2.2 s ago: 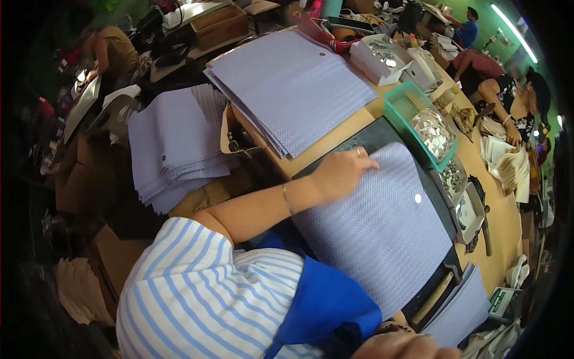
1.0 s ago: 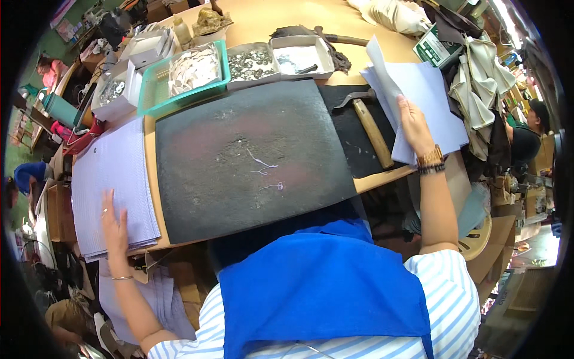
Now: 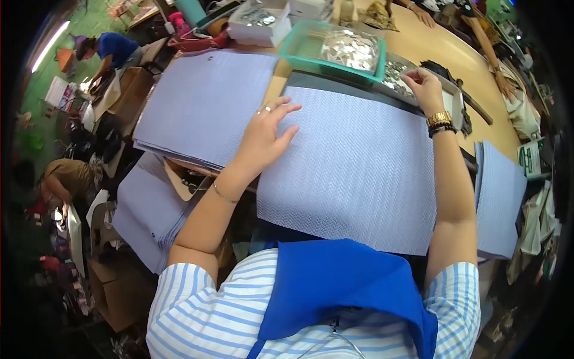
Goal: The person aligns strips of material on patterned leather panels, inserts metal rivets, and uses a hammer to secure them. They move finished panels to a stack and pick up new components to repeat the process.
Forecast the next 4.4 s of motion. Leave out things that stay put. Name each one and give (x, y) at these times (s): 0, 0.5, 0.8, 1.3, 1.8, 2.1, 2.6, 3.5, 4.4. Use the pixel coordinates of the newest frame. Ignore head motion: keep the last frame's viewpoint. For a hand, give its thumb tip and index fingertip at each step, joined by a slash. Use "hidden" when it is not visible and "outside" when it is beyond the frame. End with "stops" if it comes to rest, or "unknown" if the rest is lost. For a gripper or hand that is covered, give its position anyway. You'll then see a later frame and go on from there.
lavender woven leather panel: (350, 169) (350, 169) (350, 169) (350, 169) (350, 168) (351, 168) (352, 168) (354, 169) (351, 181)
metal snap fastener: (404, 76) (381, 114) (378, 111) (374, 112) (372, 111) (368, 111) (369, 112) hidden hidden
left hand: (294, 126)/(298, 107) (377, 116)/(382, 107) (374, 113)/(376, 107) (370, 107)/(368, 103) (362, 103)/(359, 96) (363, 101)/(364, 91) (364, 114)/(365, 96) (358, 120)/(366, 115) (370, 149)/(365, 145)
right hand: (400, 77)/(402, 75) (388, 113)/(380, 110) (383, 112)/(378, 106) (376, 116)/(376, 104) (371, 115)/(375, 110) (370, 117)/(372, 111) (372, 113)/(378, 100) (381, 127)/(381, 121) (366, 58)/(365, 55)

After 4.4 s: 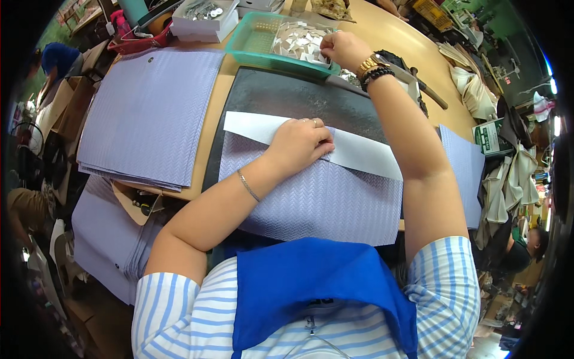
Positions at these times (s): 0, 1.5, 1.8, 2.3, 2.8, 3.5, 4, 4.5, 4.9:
small white square patch: (324, 48) (326, 118) (330, 126) (327, 139) (324, 143) (323, 141) (322, 143) (326, 144) (327, 143)
left hand: (332, 146)/(326, 143) (322, 118)/(323, 121) (325, 124)/(324, 124) (323, 136)/(320, 136) (320, 142)/(315, 139) (320, 138)/(316, 132) (321, 141)/(321, 135) (325, 144)/(321, 139) (326, 143)/(325, 138)
right hand: (325, 51)/(323, 48) (333, 118)/(329, 110) (346, 65)/(342, 57) (333, 144)/(330, 132) (327, 143)/(328, 132) (328, 138)/(333, 133) (342, 124)/(343, 116) (390, 94)/(388, 90) (394, 91)/(395, 88)

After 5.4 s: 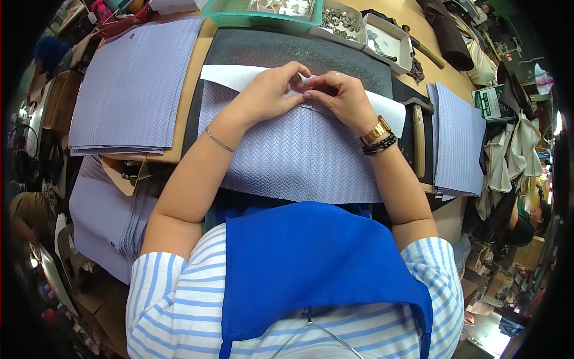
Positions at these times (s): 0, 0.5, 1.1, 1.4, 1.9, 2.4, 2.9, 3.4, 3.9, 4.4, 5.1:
lavender woven leather panel: (298, 139) (296, 140) (300, 139) (301, 139) (300, 136) (302, 136) (300, 137) (303, 136) (299, 122) (205, 77) (131, 82)
wooden-handled hammer: (419, 136) (419, 136) (420, 116) (430, 134) (363, 118) (351, 110) (318, 93) (335, 87) (423, 125) (422, 139) (422, 139)
metal snap fastener: hidden hidden hidden hidden hidden hidden hidden hidden (310, 63) (212, 2) (130, 36)
left hand: (305, 97)/(306, 77) (303, 97)/(308, 84) (308, 91)/(308, 87) (306, 95)/(307, 90) (304, 93)/(301, 90) (304, 94)/(299, 90) (311, 103)/(283, 39) (311, 105)/(283, 32) (217, 78)/(204, 69) (118, 43)/(103, 33) (109, 106)/(93, 94)
right hand: (308, 94)/(307, 83) (318, 90)/(318, 81) (409, 94)/(418, 84) (423, 133)/(432, 127) (356, 141)/(369, 105) (355, 132)/(363, 94) (346, 105)/(322, 68) (353, 112)/(335, 71) (417, 140)/(429, 120) (385, 133)/(388, 116) (448, 140)/(453, 138)

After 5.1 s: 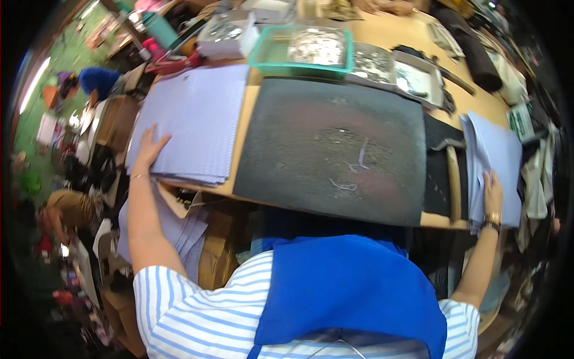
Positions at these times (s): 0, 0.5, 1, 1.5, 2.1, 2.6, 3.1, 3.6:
lavender woven leather panel: (495, 169) (356, 169) (338, 168) stops
metal snap fastener: hidden hidden (375, 75) (350, 101) (342, 110) (348, 104) (355, 107) (352, 109)
left hand: (171, 136)/(156, 123) (257, 125)/(288, 132) (231, 150)/(209, 128) (298, 126)/(301, 121) (338, 106)/(340, 113) (345, 104)/(346, 101) (341, 108)/(341, 90) (343, 98)/(342, 97)
right hand: (487, 173)/(492, 170) (384, 97)/(382, 95) (376, 73)/(377, 71) (352, 99)/(352, 93) (345, 116)/(341, 102) (350, 110)/(350, 98) (357, 111)/(359, 105) (352, 113)/(354, 107)

